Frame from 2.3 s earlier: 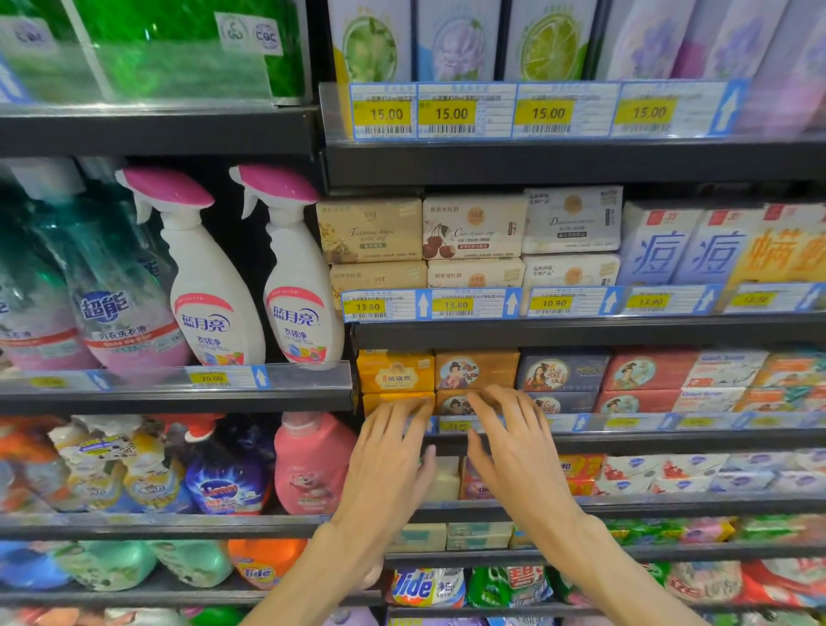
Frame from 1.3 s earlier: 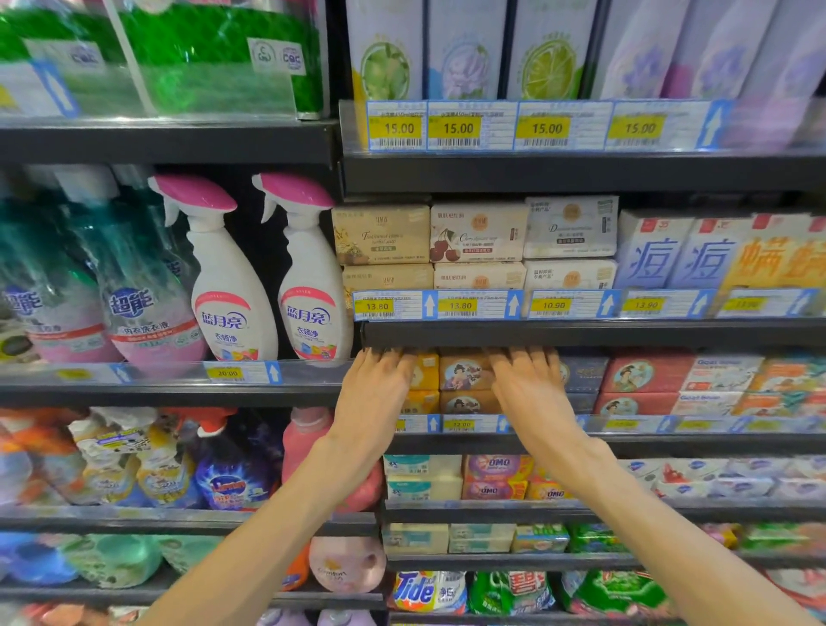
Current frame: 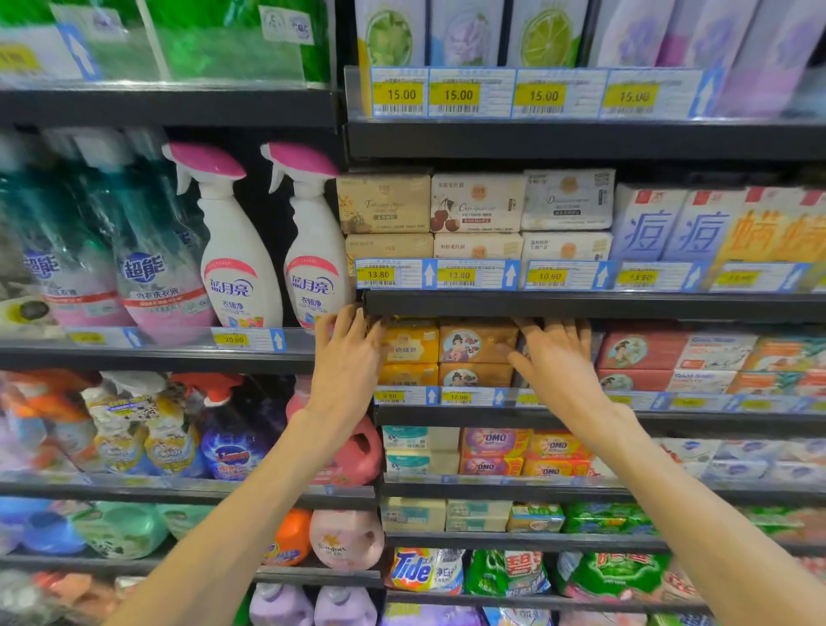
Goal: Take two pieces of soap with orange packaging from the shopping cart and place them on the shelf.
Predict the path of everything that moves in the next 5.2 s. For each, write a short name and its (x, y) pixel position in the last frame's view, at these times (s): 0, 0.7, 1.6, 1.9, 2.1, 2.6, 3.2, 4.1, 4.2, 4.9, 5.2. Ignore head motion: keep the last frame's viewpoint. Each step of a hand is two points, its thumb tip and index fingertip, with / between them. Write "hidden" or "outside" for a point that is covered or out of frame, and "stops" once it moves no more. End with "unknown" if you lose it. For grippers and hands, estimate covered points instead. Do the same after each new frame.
left hand: (386, 344)/(380, 319) (383, 346)/(382, 316) (398, 359)/(398, 332) (467, 383)/(470, 352) (515, 385)/(518, 352) (589, 413)/(573, 371) (582, 414)/(570, 370) (535, 353)/(524, 318) (531, 352)/(521, 318) stops
right hand: (505, 350)/(526, 329) (503, 342)/(516, 310) (516, 360)/(529, 319) (561, 389)/(570, 346) (617, 394)/(624, 359) (637, 416)/(643, 374) (634, 409)/(641, 367) (599, 360)/(613, 344) (595, 355)/(605, 335) (591, 346)/(597, 320) (591, 343)/(592, 315)

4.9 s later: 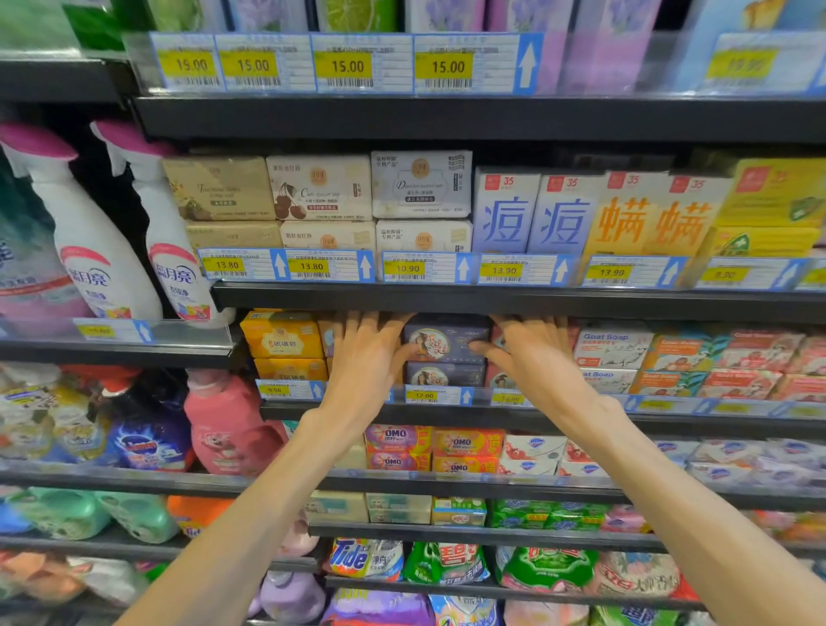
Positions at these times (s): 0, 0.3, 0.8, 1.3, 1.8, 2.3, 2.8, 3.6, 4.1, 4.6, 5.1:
left hand: (408, 345)/(403, 309) (411, 341)/(405, 311) (413, 340)/(406, 311) (501, 359)/(489, 321) (495, 352)/(479, 313) (495, 354)/(480, 313) (500, 356)/(482, 312) (641, 468)/(642, 417) (653, 411)/(632, 357) (646, 411)/(633, 365) (605, 369)/(609, 328)
right hand: (473, 342)/(489, 314) (473, 339)/(484, 308) (475, 342)/(489, 312) (549, 363)/(572, 331) (561, 357)/(582, 324) (560, 354)/(582, 320) (566, 357)/(584, 320) (678, 449)/(688, 414) (667, 409)/(675, 366) (675, 401)/(677, 361) (697, 371)/(695, 343)

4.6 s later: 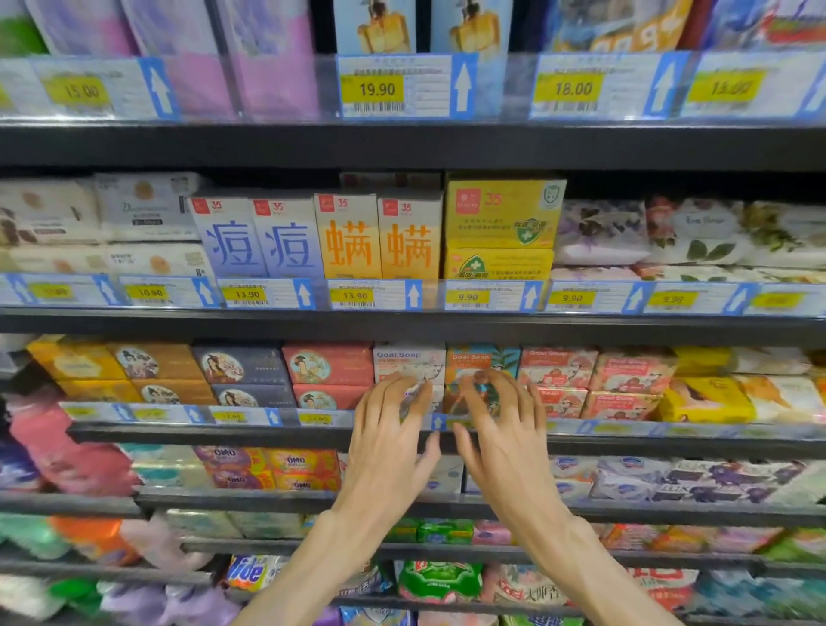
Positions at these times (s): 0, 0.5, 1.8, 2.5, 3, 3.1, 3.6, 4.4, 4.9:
left hand: (431, 432)/(426, 385) (389, 390)/(392, 347) (375, 369)/(371, 339) (454, 373)/(442, 347) (446, 375)/(443, 339) (449, 371)/(443, 341) (459, 374)/(451, 340) (577, 479)/(578, 428) (596, 437)/(582, 386)
right hand: (463, 421)/(472, 380) (480, 391)/(482, 362) (434, 362)/(452, 354) (505, 379)/(533, 366) (510, 371)/(535, 370) (509, 372)/(532, 363) (521, 371)/(538, 360) (635, 478)/(647, 439) (628, 429)/(635, 389)

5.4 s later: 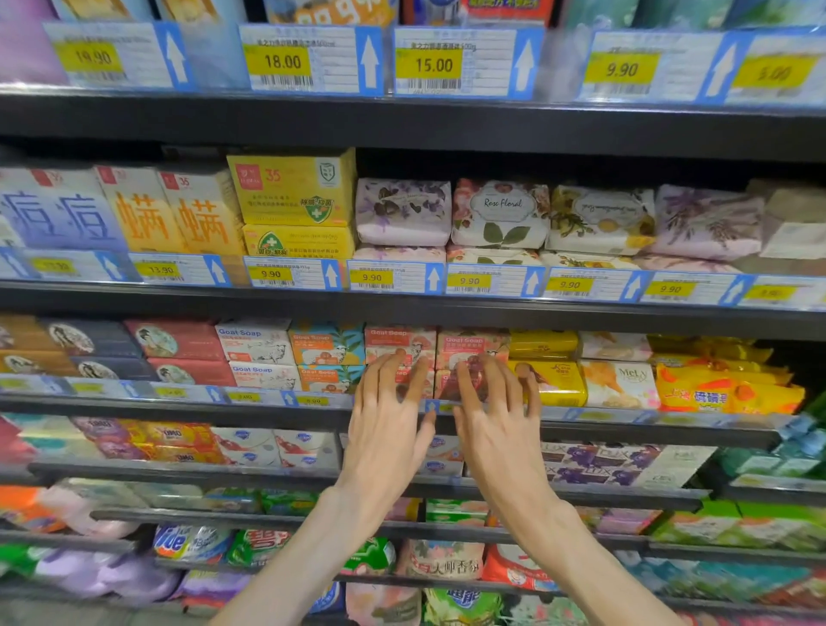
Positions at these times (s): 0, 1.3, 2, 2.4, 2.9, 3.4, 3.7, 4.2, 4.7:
left hand: (428, 412)/(417, 359) (434, 355)/(423, 331) (436, 353)/(426, 335) (436, 356)/(428, 330) (436, 356)/(428, 331) (377, 360)/(362, 332) (366, 354)/(353, 326) (367, 352)/(356, 326) (367, 352)/(354, 335)
right hand: (465, 407)/(470, 366) (506, 356)/(526, 350) (506, 360)/(526, 359) (509, 362)/(528, 359) (511, 360)/(527, 360) (443, 369)/(458, 344) (440, 370)/(458, 362) (433, 355)/(449, 359) (438, 357)/(452, 347)

